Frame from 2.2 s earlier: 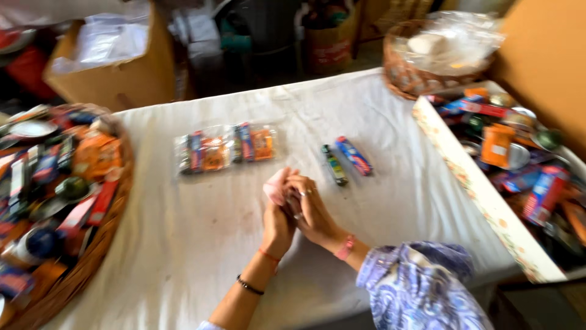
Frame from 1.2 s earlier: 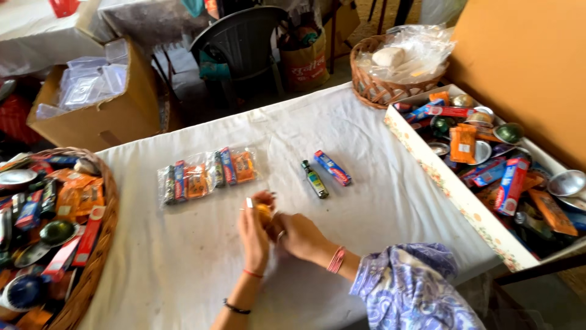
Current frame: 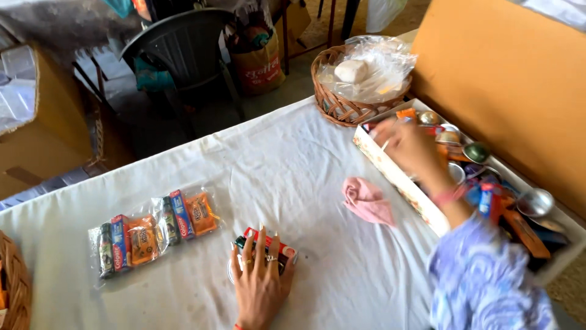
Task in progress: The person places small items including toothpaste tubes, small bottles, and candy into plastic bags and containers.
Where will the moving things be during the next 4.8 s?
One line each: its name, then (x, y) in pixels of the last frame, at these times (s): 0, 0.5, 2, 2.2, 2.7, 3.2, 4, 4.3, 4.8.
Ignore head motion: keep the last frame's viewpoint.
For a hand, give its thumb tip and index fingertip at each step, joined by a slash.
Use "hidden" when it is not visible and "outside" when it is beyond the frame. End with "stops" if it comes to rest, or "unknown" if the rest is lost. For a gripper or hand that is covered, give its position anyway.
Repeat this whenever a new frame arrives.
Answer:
small round cup with white lid: (242, 267) (239, 273) (242, 285) stops
blue and red Colgate toothpaste box: (271, 245) (270, 245) (276, 259) (276, 259) (276, 259) (279, 247) (267, 212) (263, 229) (282, 207)
small dark green bottle: (261, 253) (256, 253) (262, 278) stops
clear plastic bag: hidden hidden (247, 245) (253, 240) (257, 273) (245, 312) (264, 272) (265, 285) (286, 280)
left hand: (292, 256)/(276, 237) (298, 263)/(282, 243) (196, 257)/(216, 242) (213, 257)/(231, 252) (123, 280)/(196, 260) (220, 278)/(237, 274) (245, 277)/(253, 262) (247, 277)/(263, 269) (244, 266)/(257, 265)
right hand: (389, 146)/(377, 141) (406, 54)/(406, 52) (285, 247)/(278, 246) (294, 233)/(286, 232) (276, 231)/(273, 234) (292, 237)/(279, 226) (280, 204)/(277, 171) (273, 223)/(270, 192) (292, 210)/(308, 177)

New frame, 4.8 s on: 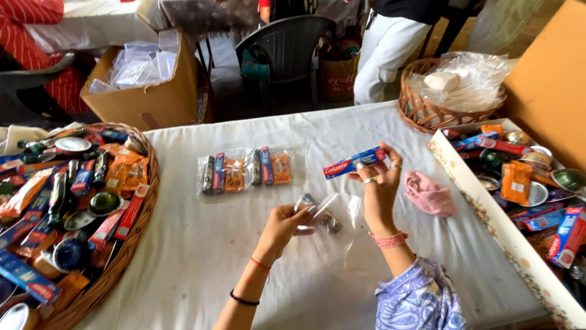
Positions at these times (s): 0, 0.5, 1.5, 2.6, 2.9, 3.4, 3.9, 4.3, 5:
blue and red Colgate toothpaste box: (354, 162) (358, 169) (352, 178) (323, 194) (315, 207) (298, 232) (306, 207) (274, 188) (264, 192)
clear plastic bag: (342, 225) (331, 222) (325, 222) (333, 243) (338, 240) (328, 238) (333, 223) (283, 176) (267, 177)
left hand: (308, 208)/(317, 212) (303, 203)/(313, 207) (300, 200)/(308, 204) (314, 213)/(325, 215) (318, 215)/(327, 214) (307, 207)/(313, 204) (310, 223)/(318, 218) (295, 201)/(296, 192) (274, 190)/(278, 180)
right hand: (361, 166)/(380, 144) (361, 169)/(383, 145) (355, 184)/(369, 156) (336, 181)/(334, 170) (327, 189)/(328, 183) (316, 204)/(310, 203) (331, 188)/(325, 179) (316, 207)/(311, 188) (335, 172)/(329, 178)

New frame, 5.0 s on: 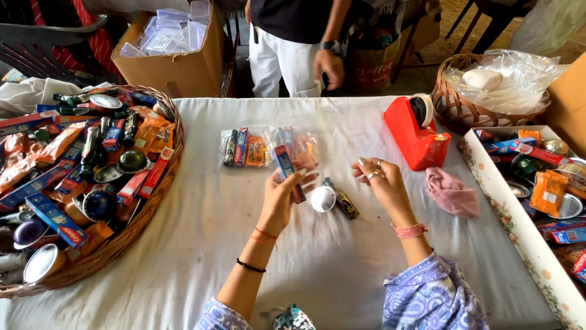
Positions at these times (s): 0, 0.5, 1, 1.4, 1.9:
blue and red Colgate toothpaste box: (289, 174) (297, 183) (325, 206) (324, 207) (328, 211)
small dark green bottle: (342, 200) (354, 200) (397, 148) (383, 158) (349, 197)
clear plastic bag: (293, 160) (301, 172) (346, 217) (344, 213) (352, 215)
left hand: (299, 174)/(303, 164) (308, 179)/(312, 172) (336, 211)/(341, 205) (336, 212)/(341, 205) (341, 214)/(346, 213)
right hand: (362, 163)/(355, 169) (354, 194)/(353, 185) (401, 150)/(433, 134) (385, 156)/(408, 135) (359, 175)/(358, 168)

